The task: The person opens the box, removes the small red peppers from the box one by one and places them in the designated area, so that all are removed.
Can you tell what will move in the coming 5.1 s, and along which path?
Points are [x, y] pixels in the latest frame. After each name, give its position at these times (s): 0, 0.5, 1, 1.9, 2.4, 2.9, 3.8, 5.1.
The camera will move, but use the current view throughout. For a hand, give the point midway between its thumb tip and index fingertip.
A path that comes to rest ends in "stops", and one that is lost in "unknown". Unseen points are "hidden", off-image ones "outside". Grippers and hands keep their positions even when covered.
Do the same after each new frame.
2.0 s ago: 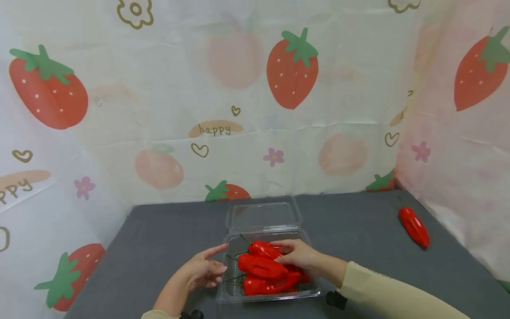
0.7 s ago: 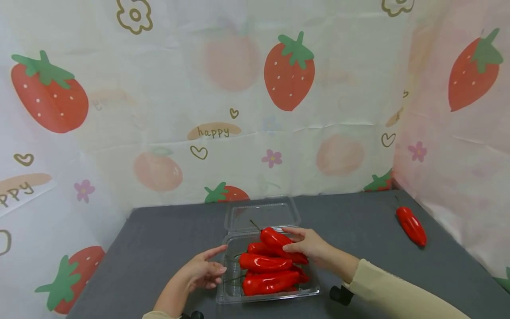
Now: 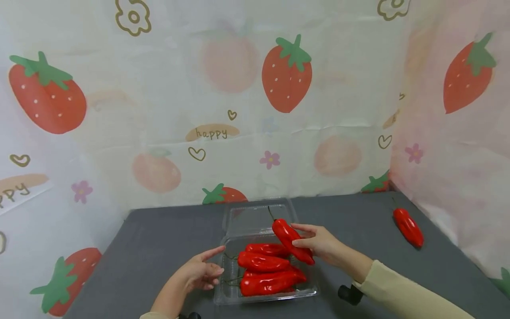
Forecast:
small red pepper: [292, 241] [315, 237] [335, 234] [363, 235] [371, 234] [375, 234] [381, 230] hidden
right hand: [286, 229] [306, 224] [326, 221] [354, 222] [361, 223] [363, 222] [371, 218] unknown

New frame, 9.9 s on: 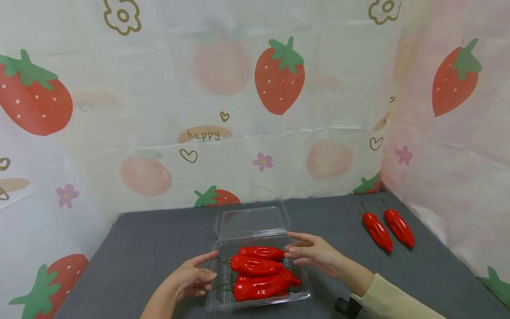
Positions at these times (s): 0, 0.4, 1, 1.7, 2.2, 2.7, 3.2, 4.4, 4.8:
small red pepper: [256, 266] [256, 266] [256, 266] [256, 266] [259, 261] [261, 260] [269, 243] [306, 237] [315, 235]
right hand: [283, 234] [271, 241] [259, 250] [257, 254] [260, 255] [262, 253] [270, 240] [301, 232] [309, 229]

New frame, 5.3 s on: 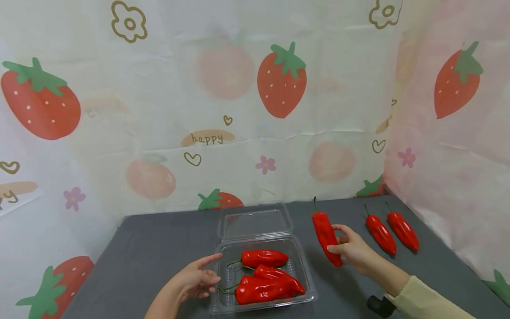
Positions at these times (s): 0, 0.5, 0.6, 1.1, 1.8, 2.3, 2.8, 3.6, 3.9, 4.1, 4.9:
small red pepper: [327, 238] [335, 238] [338, 239] [345, 241] [349, 240] [349, 237] [352, 235] stops
right hand: [321, 231] [330, 230] [331, 230] [338, 233] [342, 233] [342, 230] [343, 228] [347, 231] [351, 233] [353, 232] [337, 226]

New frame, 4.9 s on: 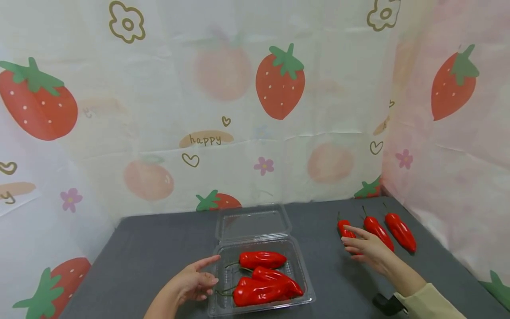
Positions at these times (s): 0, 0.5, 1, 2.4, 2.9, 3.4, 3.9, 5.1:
small red pepper: [261, 292] [261, 292] [261, 292] [261, 292] [261, 292] [263, 291] [266, 284] [300, 250]
right hand: [334, 227] [317, 230] [302, 236] [269, 262] [264, 272] [265, 276] [268, 273] [300, 247]

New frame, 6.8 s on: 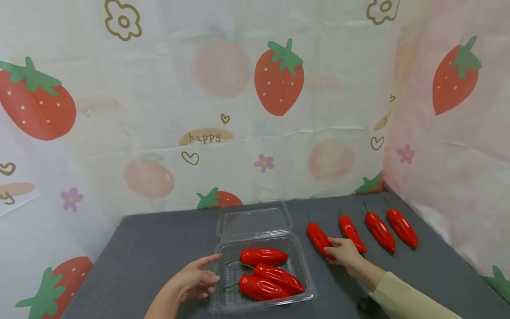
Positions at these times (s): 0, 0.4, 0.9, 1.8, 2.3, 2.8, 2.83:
right hand: [318, 238] [315, 236] [319, 238] [298, 234] [280, 244] [268, 258] [268, 259]

